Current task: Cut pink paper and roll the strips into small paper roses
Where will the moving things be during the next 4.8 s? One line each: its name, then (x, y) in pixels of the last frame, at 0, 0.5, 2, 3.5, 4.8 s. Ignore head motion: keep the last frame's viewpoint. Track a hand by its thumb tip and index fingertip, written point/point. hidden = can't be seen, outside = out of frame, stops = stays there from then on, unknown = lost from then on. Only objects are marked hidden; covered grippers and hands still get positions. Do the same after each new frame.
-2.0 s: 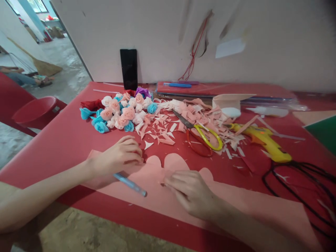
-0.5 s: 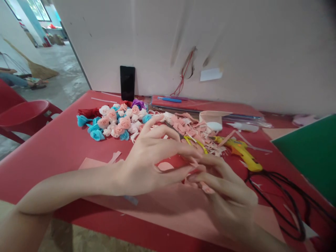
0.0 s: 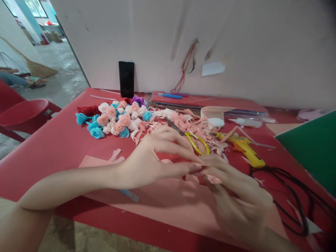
small pink paper rose: (214, 180) (203, 171) (197, 163) (199, 168) (197, 168)
left hand: (200, 168)/(203, 172) (195, 168)/(203, 171) (198, 168)/(198, 169) (199, 175)/(200, 177) (198, 172)/(198, 175)
right hand: (201, 173)/(193, 180) (198, 170)/(192, 182) (195, 169)/(191, 179) (187, 180)/(189, 178) (197, 177)/(191, 177)

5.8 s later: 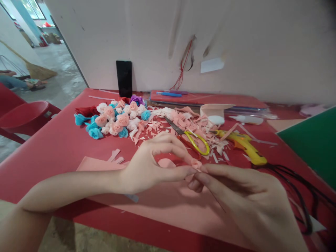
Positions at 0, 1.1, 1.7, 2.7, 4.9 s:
small pink paper rose: (196, 165) (188, 169) (187, 168) (186, 169) (203, 177)
left hand: (197, 173)/(193, 171) (190, 175)/(186, 175) (188, 171)/(184, 173) (188, 174)/(185, 175) (198, 176)/(192, 175)
right hand: (191, 171)/(195, 176) (195, 174)/(190, 183) (201, 178)/(185, 182) (203, 180)/(190, 193) unknown

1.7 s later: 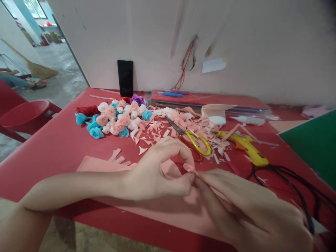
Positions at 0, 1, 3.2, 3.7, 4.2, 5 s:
small pink paper rose: (189, 169) (188, 170) (205, 178) (203, 178) (202, 179) (206, 178)
left hand: (190, 172)/(186, 174) (189, 174)/(187, 176) (201, 178)/(195, 176) (198, 172)/(188, 175) (194, 176)/(191, 189) (194, 172)/(196, 179)
right hand: (203, 179)/(187, 182) (205, 181)/(192, 194) unknown

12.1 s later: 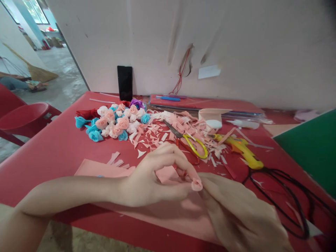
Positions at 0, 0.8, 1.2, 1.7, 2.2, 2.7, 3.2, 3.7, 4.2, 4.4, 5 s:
small pink paper rose: (197, 185) (196, 188) (198, 193) (196, 189) (199, 182) (197, 181) (196, 184) (199, 184) (197, 182) (199, 181) (199, 186)
left hand: (202, 188)/(196, 186) (200, 191)/(192, 192) (206, 189)/(194, 186) (206, 185)/(191, 185) (203, 182)/(193, 180) (194, 178)/(185, 180) (188, 174)/(187, 188) (187, 174)/(198, 185) (191, 172)/(193, 191) (194, 179)/(201, 190) (200, 182)/(196, 180)
right hand: (203, 182)/(188, 191) (201, 184)/(187, 192) (195, 182)/(181, 186) (196, 181)/(188, 188) (191, 176)/(180, 185) (190, 176)/(186, 191) (189, 181)/(174, 187) (191, 184)/(177, 186) (193, 183)/(176, 184) (192, 180)/(173, 181) (187, 179)/(170, 190)

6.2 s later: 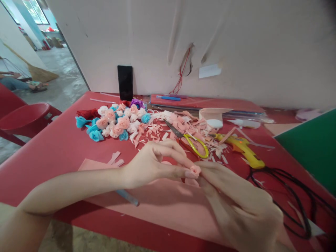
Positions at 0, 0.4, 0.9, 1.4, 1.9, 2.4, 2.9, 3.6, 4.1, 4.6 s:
small pink paper rose: (195, 170) (197, 164) (157, 183) stops
left hand: (194, 176)/(201, 176) (170, 146)/(176, 148) (129, 168)/(137, 168) (130, 170)/(134, 172) (133, 167)/(138, 165) (133, 166)/(136, 167) (135, 169)/(139, 168) (134, 169)/(135, 171) (135, 167)/(137, 166) (134, 166)/(135, 169)
right hand: (202, 176)/(193, 183) (199, 169)/(191, 175) (171, 187)/(159, 186) (167, 188)/(159, 188) (168, 186)/(159, 187) (168, 186)/(160, 187) (169, 186)/(159, 186) (170, 186)/(159, 188) (169, 186)/(159, 187) (167, 184)/(157, 183)

